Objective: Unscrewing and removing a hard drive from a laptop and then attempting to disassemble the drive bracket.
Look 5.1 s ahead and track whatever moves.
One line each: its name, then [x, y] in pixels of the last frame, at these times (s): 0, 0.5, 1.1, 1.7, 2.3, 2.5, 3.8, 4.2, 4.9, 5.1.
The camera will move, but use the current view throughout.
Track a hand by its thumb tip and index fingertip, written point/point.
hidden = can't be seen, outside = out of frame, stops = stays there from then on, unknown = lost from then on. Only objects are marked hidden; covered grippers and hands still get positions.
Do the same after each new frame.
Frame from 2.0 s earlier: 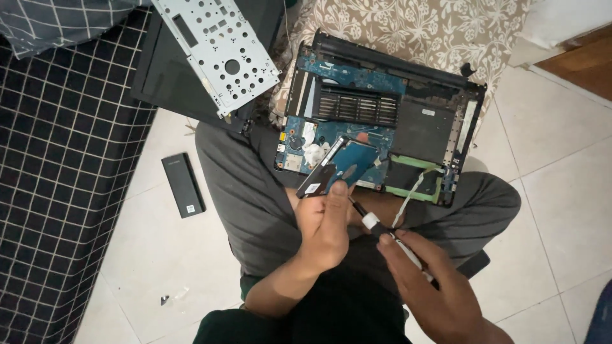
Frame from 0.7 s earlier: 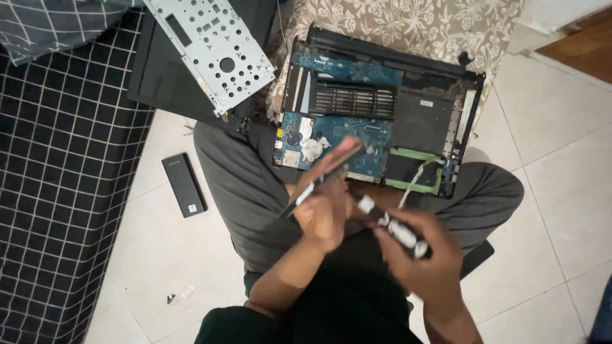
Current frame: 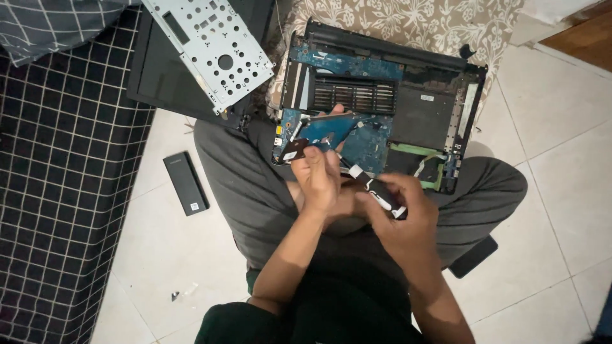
blue laptop hard drive: [320, 134] [317, 133] [313, 131] [321, 127] [328, 134] [323, 138] [313, 143] stops
left hand: [308, 146]/[324, 113] [305, 143]/[318, 109] [307, 142]/[314, 109] [317, 136]/[326, 163] [344, 140]/[340, 114] [339, 145]/[333, 107] [326, 146]/[325, 122] [329, 148]/[320, 117] stops
right hand: [363, 192]/[382, 177] [362, 186]/[373, 178] [352, 191]/[374, 177] [357, 196]/[376, 172] [372, 199]/[376, 182] [374, 203]/[374, 185] [371, 201]/[371, 182] [361, 199]/[373, 176] [362, 195]/[375, 184] [364, 193]/[375, 175]

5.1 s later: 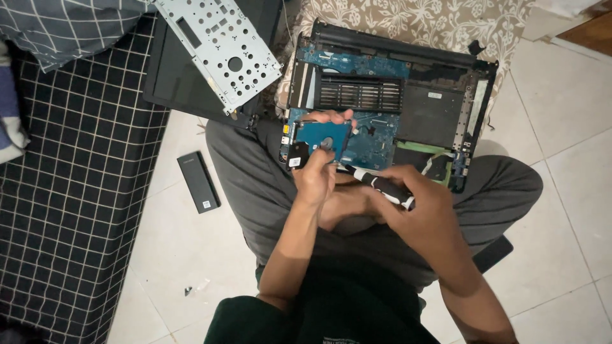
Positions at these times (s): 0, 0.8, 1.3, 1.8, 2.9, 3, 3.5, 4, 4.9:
blue laptop hard drive: [318, 142] [317, 141] [317, 141] [311, 142] [310, 144] [311, 145] [312, 143] [295, 147] [293, 141]
black and white screwdriver: [382, 186] [377, 187] [379, 186] [370, 189] [369, 195] [370, 195] [376, 196] [411, 205] [468, 191]
left hand: [337, 148]/[327, 118] [335, 151]/[324, 118] [335, 149]/[325, 118] [329, 148]/[318, 120] [330, 155]/[319, 124] [331, 156]/[319, 125] [333, 150]/[321, 119] [309, 157]/[302, 120] [306, 149]/[305, 116]
right hand: [368, 190]/[379, 172] [362, 192]/[370, 174] [364, 189]/[373, 173] [358, 192]/[359, 178] [360, 201]/[358, 187] [355, 199]/[357, 185] [365, 201]/[364, 183] [398, 211]/[405, 192] [451, 185]/[476, 177]

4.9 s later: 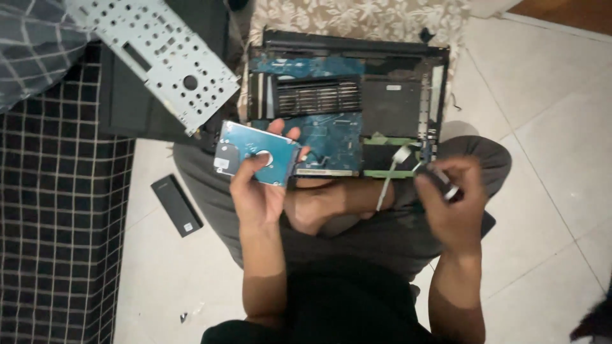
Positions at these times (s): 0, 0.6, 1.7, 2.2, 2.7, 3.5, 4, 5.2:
blue laptop hard drive: [255, 155] [264, 133] [265, 135] [272, 137] [336, 136] [345, 152] [344, 152] [409, 105]
black and white screwdriver: [435, 179] [453, 121] [454, 123] [453, 131] [455, 152] [445, 182] [444, 186] [477, 157]
left hand: [269, 161]/[264, 127] [277, 141]/[277, 125] [280, 143]/[280, 128] [285, 143]/[286, 126] [363, 143]/[365, 133] [377, 151]/[379, 142] [378, 151]/[377, 142] [414, 119]/[417, 104]
right hand: [419, 175]/[441, 164] [460, 115]/[459, 115] [460, 119]/[460, 118] [458, 126]/[460, 124] [457, 148]/[460, 145] [440, 184]/[456, 177] [438, 185]/[455, 180] [479, 155]/[487, 152]

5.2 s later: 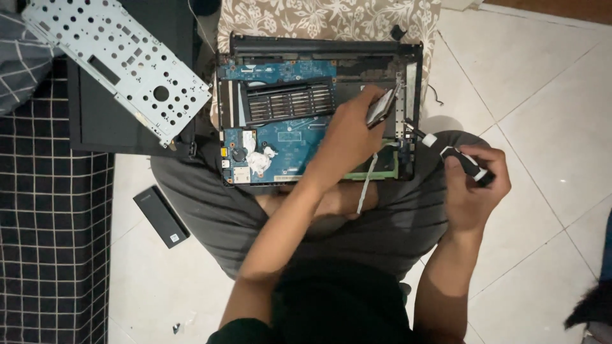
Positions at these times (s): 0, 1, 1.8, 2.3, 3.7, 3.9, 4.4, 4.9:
blue laptop hard drive: [382, 107] [349, 106] [265, 181] [270, 192] [245, 207] [245, 208] [246, 209] [248, 212]
black and white screwdriver: [453, 157] [458, 169] [389, 195] [380, 211] [387, 220] [386, 220] [386, 219] [392, 218]
left hand: [387, 121]/[389, 106] [354, 121]/[366, 93] [248, 198]/[270, 156] [248, 211]/[276, 168] [271, 236]/[269, 185] [275, 235]/[267, 186] [275, 237]/[271, 190] [290, 244]/[279, 200]
right hand: [455, 155]/[463, 151] [458, 166]/[465, 163] [400, 206]/[408, 182] [396, 227]/[399, 204] [400, 230]/[401, 207] [399, 232]/[400, 209] [401, 233]/[400, 207] [409, 226]/[404, 206]

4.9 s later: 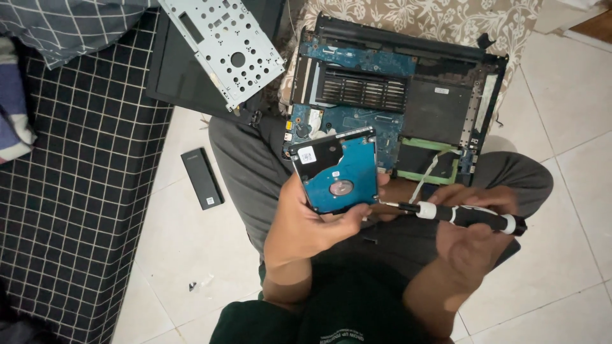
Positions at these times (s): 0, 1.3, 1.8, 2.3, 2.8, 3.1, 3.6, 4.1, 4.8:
blue laptop hard drive: [337, 173] [340, 174] [342, 175] [344, 175] [334, 167] [324, 160] stops
black and white screwdriver: [458, 215] [455, 215] [454, 214] [456, 216] [465, 230] [465, 231] [446, 233] stops
left hand: [374, 211]/[369, 167] [376, 208]/[374, 173] [379, 211]/[376, 175] [382, 212]/[374, 175] [376, 208]/[362, 165] [368, 191]/[356, 154] [366, 192]/[349, 149] [367, 194]/[345, 147] [365, 193]/[336, 141]
right hand: [479, 226]/[472, 206] [478, 220]/[470, 207] [472, 219]/[469, 205] [472, 219]/[472, 207] [447, 302]/[483, 233] [480, 233]/[463, 227] [453, 246]/[463, 221] [453, 242]/[461, 224] [451, 242]/[463, 223]

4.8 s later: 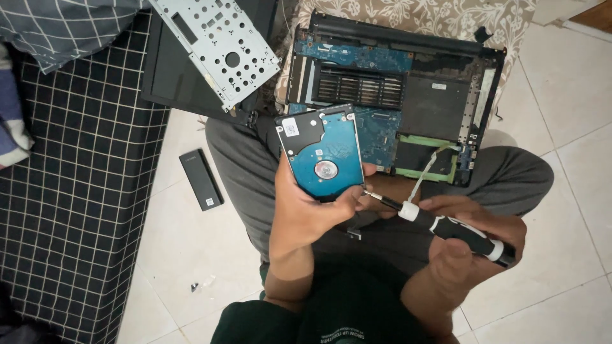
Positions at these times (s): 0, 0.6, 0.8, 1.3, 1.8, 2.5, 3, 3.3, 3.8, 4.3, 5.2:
blue laptop hard drive: [320, 154] [321, 155] [321, 154] [320, 157] [321, 157] [321, 156] [322, 156] [321, 156] [322, 158] [323, 159] [324, 127]
black and white screwdriver: [447, 227] [447, 229] [447, 231] [447, 234] [447, 237] [448, 238] [446, 237] [446, 237] [447, 239] [450, 243] [421, 197]
left hand: [362, 190]/[332, 137] [362, 188]/[333, 137] [364, 190]/[333, 137] [365, 195]/[334, 143] [368, 197]/[335, 142] [362, 190]/[338, 139] [361, 190]/[342, 144] [364, 192]/[334, 143] [365, 194]/[335, 141] [366, 196]/[336, 139] [371, 151]/[334, 114]
right hand: [451, 237]/[463, 218] [454, 237]/[465, 218] [452, 241]/[465, 223] [466, 240]/[447, 223] [451, 243]/[449, 229] [473, 259]/[494, 239] [464, 254]/[496, 235] [445, 259]/[461, 225] [447, 250]/[459, 226] [477, 265]/[461, 230] [404, 201]/[436, 188]

